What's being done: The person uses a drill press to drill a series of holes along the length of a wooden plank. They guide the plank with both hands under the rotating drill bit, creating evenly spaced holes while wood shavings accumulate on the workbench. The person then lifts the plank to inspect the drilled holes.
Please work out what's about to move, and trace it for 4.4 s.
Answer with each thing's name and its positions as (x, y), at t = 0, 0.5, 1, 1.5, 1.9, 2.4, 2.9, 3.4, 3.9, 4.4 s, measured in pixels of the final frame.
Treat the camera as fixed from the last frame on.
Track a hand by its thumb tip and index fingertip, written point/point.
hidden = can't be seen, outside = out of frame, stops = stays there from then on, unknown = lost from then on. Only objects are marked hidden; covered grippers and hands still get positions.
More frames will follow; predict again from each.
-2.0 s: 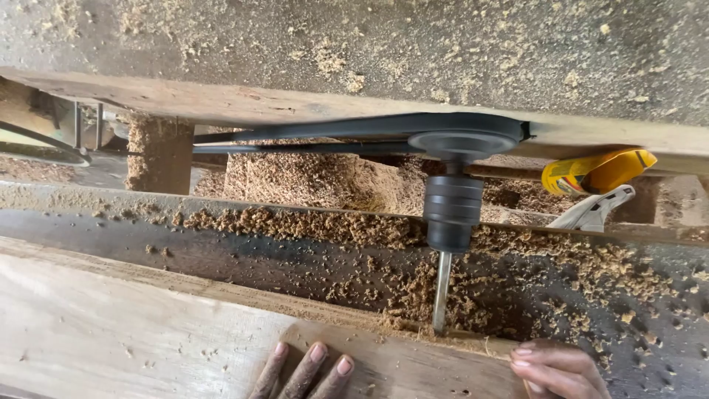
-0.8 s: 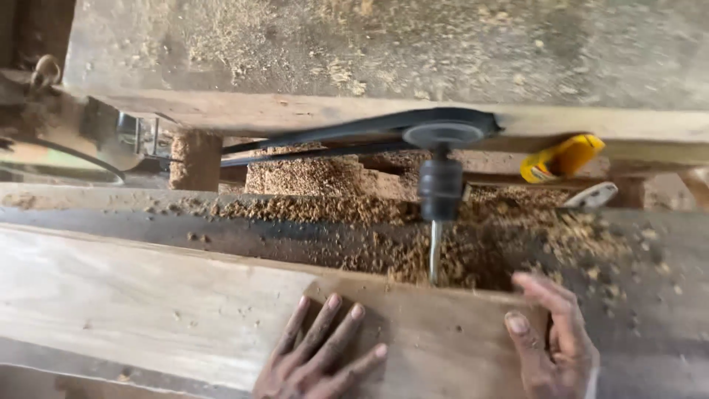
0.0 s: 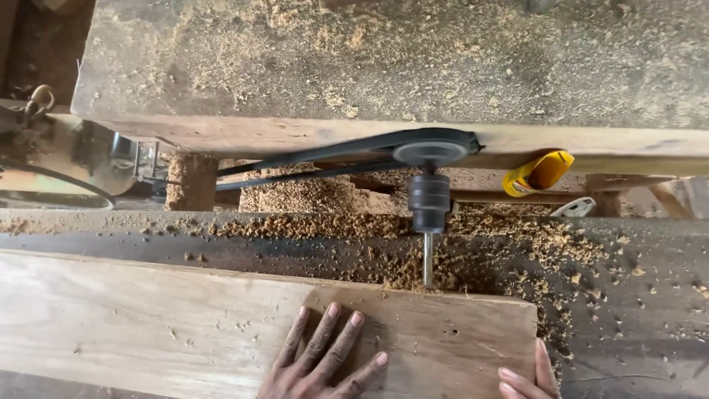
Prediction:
long pale wooden plank: (260, 332) (262, 330) (261, 331) (262, 327) (260, 332) (256, 348) (262, 344) (263, 316) (262, 309) (263, 306)
left hand: (372, 394)/(389, 353) (374, 391)/(389, 350) (372, 383)/(391, 348) (374, 382)/(392, 343) outside/(396, 338) outside/(391, 347) outside/(391, 341) (375, 361)/(393, 331) (377, 349)/(395, 318) (383, 350)/(397, 316)
right hand: (502, 382)/(502, 374) (512, 374)/(526, 352) (516, 378)/(517, 364) (515, 376)/(514, 361) (524, 365)/(524, 337) (491, 307)/(500, 286) outside/(541, 355) (538, 356)/(526, 340) (544, 346)/(529, 332) (548, 333)/(531, 328)

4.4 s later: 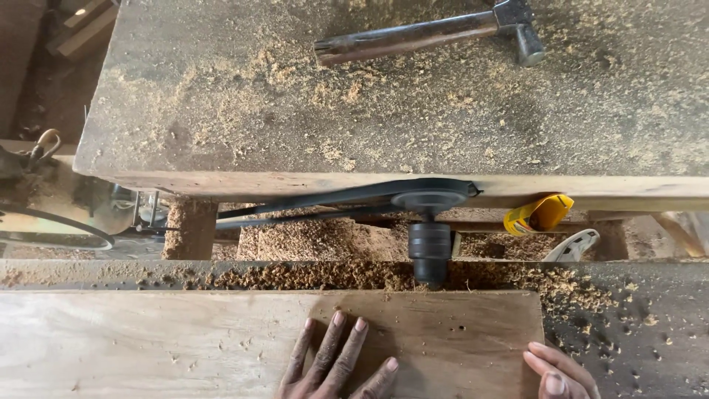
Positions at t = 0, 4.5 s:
long pale wooden plank: (261, 347) (247, 366)
left hand: (383, 396)/(396, 359) outside
right hand: (556, 371)/(539, 364) (497, 365)/(490, 354)

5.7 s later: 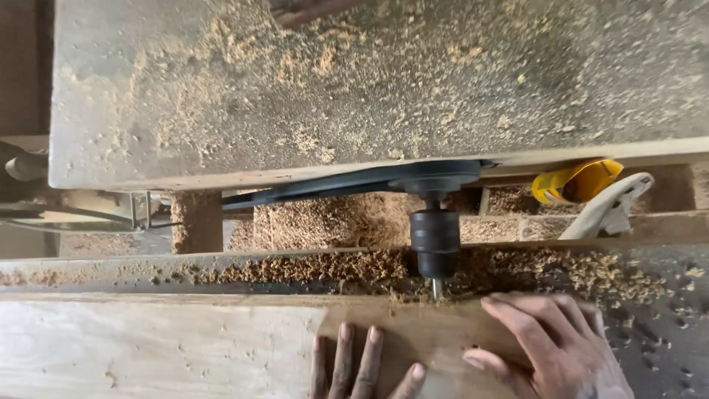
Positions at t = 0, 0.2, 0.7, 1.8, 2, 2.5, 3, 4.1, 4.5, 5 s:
long pale wooden plank: (260, 355) (259, 362) (261, 373) (270, 358) (270, 358) (262, 369) (269, 369) (280, 348) (280, 341) (283, 350)
left hand: outside/(416, 358) (393, 388)/(391, 373) (382, 386)/(385, 380) outside/(431, 349) outside/(434, 346) (404, 390)/(414, 383) unknown
right hand: (474, 359)/(492, 303) (485, 383)/(502, 338) outside/(510, 356) (490, 339)/(506, 286) (494, 329)/(506, 281) (493, 393)/(506, 337) (507, 383)/(511, 351) (492, 354)/(511, 298) (519, 315)/(526, 285) (547, 346)/(552, 316)

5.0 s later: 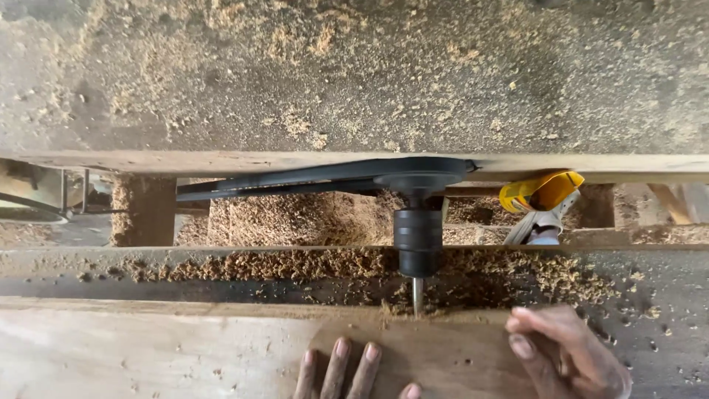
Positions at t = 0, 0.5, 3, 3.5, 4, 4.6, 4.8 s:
long pale wooden plank: (249, 358) (240, 355) (230, 387) (230, 380) (236, 388) (236, 384) (235, 391)
left hand: (395, 389)/(406, 374) outside/(412, 358) unknown
right hand: (518, 342)/(525, 314) (512, 304)/(514, 288) outside/(486, 376) (486, 390)/(482, 368) (513, 375)/(501, 363) (511, 351)/(502, 339) (511, 346)/(499, 338)

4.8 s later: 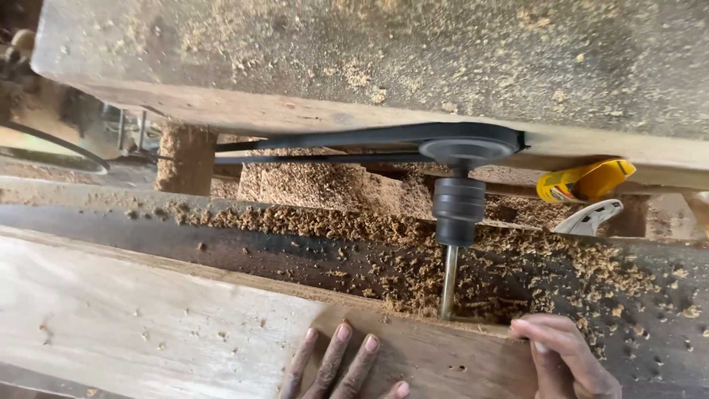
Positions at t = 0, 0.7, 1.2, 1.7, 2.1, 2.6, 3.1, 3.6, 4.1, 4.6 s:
long pale wooden plank: (253, 338) (262, 337) (263, 328) (262, 325) (261, 322) (260, 324) (258, 322) (260, 320) (264, 314) (259, 312)
left hand: outside/(404, 375) outside/(423, 378) outside/(418, 370) outside/(422, 364) outside/(422, 361) outside/(424, 358) (398, 398)/(423, 351) outside/(427, 346) (416, 395)/(431, 334) (425, 387)/(433, 328)
right hand: (536, 335)/(525, 324) (516, 398)/(519, 361) (549, 398)/(519, 367) (552, 382)/(522, 357) (554, 381)/(524, 355) (544, 381)/(527, 359) (543, 372)/(534, 362) (547, 368)/(537, 357) (550, 351)/(539, 339) (554, 348)/(547, 339)

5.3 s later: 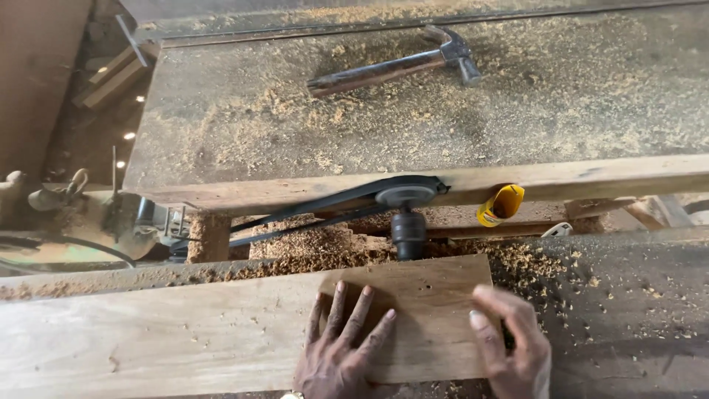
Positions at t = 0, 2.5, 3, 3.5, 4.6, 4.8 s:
long pale wooden plank: (273, 332) (268, 347) (268, 347) (264, 349) (271, 319) (273, 318)
right hand: (481, 316)/(479, 300) (461, 359)/(463, 350) (461, 350)/(461, 339) (464, 329)/(459, 321) (452, 270)/(451, 264) (451, 264)/(452, 259)

